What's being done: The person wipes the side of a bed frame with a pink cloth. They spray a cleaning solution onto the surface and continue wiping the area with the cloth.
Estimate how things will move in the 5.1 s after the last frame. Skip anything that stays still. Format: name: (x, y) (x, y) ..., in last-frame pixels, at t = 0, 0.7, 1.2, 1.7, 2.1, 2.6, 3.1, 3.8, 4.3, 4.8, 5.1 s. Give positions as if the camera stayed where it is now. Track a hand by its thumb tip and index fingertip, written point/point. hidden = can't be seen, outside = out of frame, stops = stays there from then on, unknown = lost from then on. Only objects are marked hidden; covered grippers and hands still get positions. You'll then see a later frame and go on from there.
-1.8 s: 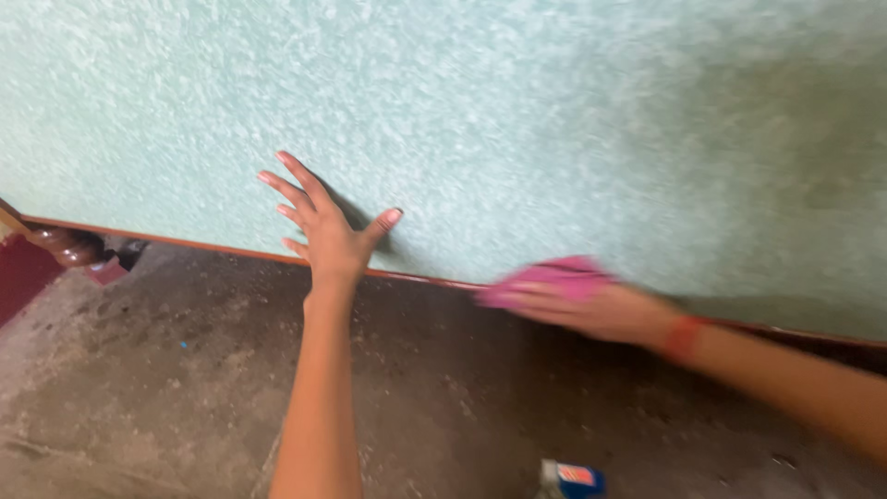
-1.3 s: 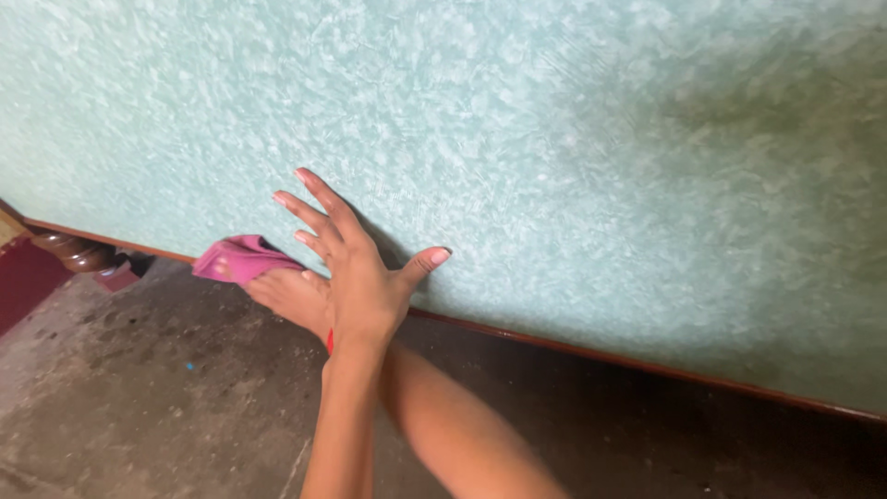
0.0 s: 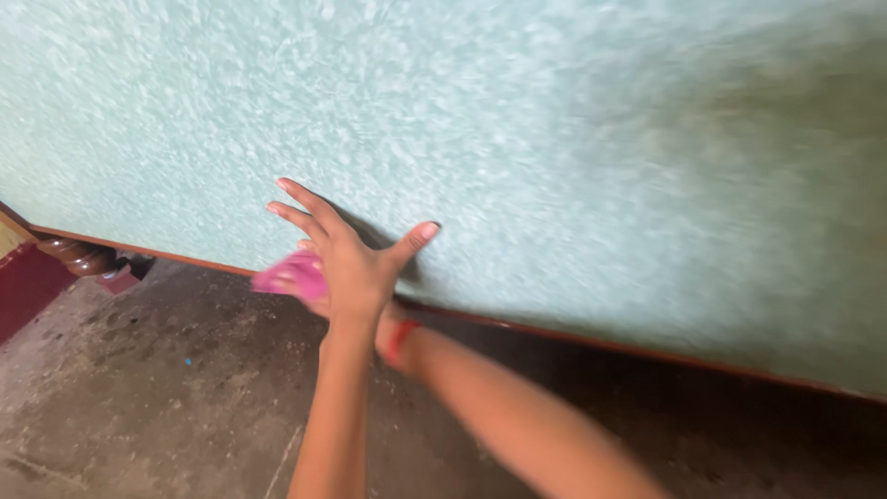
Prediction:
pink cloth: (292, 276) (485, 305) (698, 325) (260, 275) (288, 279) (756, 351) (517, 311) (281, 282) (545, 102) (477, 303) outside
left hand: (438, 230)/(280, 189) (419, 225)/(269, 186) (418, 216)/(267, 180) (429, 235)/(269, 194) (434, 235)/(281, 196) (408, 216)/(271, 184) (408, 230)/(270, 199) (414, 233)/(265, 205) (368, 233)/(250, 201) (302, 265)/(263, 232) (257, 249)/(210, 216)
right hand: (333, 292)/(286, 269) (494, 337)/(450, 316) (733, 366)/(658, 359) (304, 304)/(269, 289) (332, 314)/(293, 293) (769, 377)/(691, 371) (551, 350)/(501, 335) (345, 316)/(298, 297) (564, 158)/(485, 119) (505, 350)/(447, 332) (344, 24)/outside

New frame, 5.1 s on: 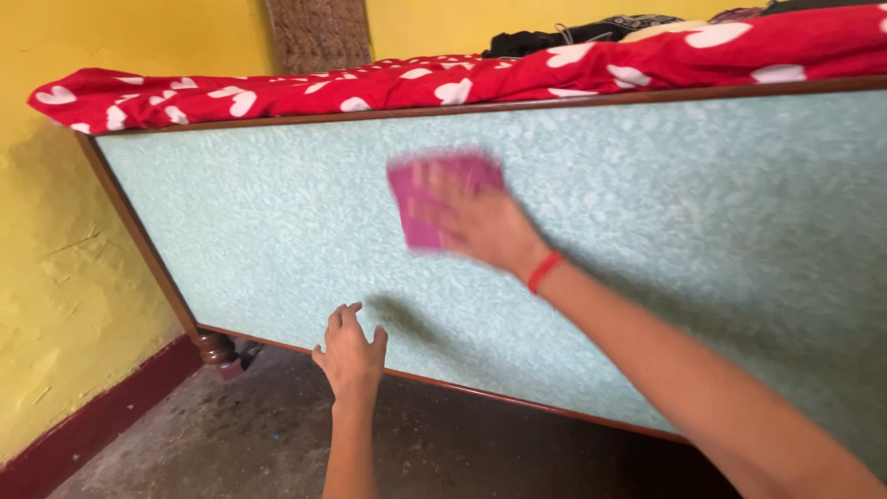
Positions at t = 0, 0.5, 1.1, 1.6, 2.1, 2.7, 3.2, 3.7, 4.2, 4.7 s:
pink cloth: (443, 200) (433, 347) (432, 356) (450, 195) (548, 228) (561, 189) (564, 219) (419, 234) (369, 166) (481, 210)
left hand: (379, 332)/(356, 309) (384, 318)/(356, 296) (361, 299)/(330, 295) (378, 290)/(347, 279) (557, 305)/(547, 244) (600, 239)/(579, 183) (594, 250)/(598, 192) (451, 257)/(438, 213) (404, 192)/(380, 142) (510, 241)/(510, 194)
right hand: (451, 222)/(414, 193) (439, 360)/(396, 344) (444, 373)/(406, 357) (447, 235)/(416, 198) (581, 229)/(545, 199) (608, 216)/(576, 189) (646, 173)/(647, 120) (642, 186)/(654, 135) (637, 181)/(649, 131) (630, 184)/(641, 138)

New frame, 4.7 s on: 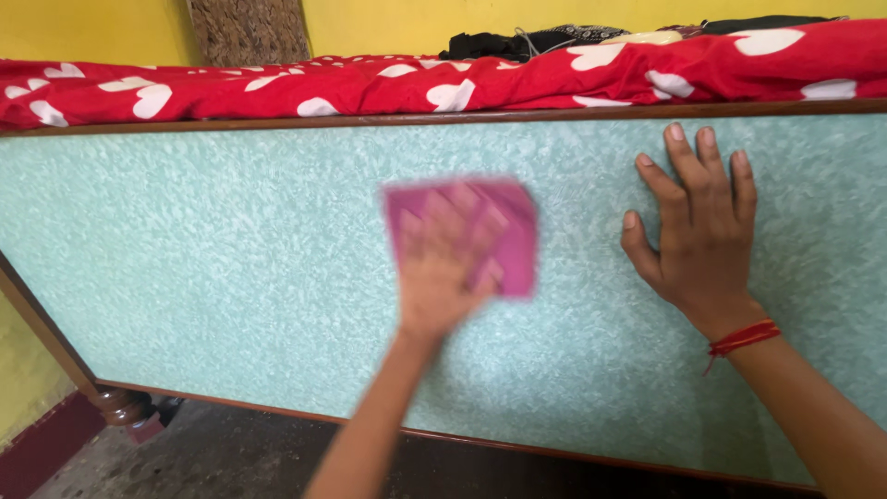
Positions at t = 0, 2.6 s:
pink cloth: (462, 238) (425, 373)
left hand: (495, 270)/(495, 220) (461, 381)/(459, 358)

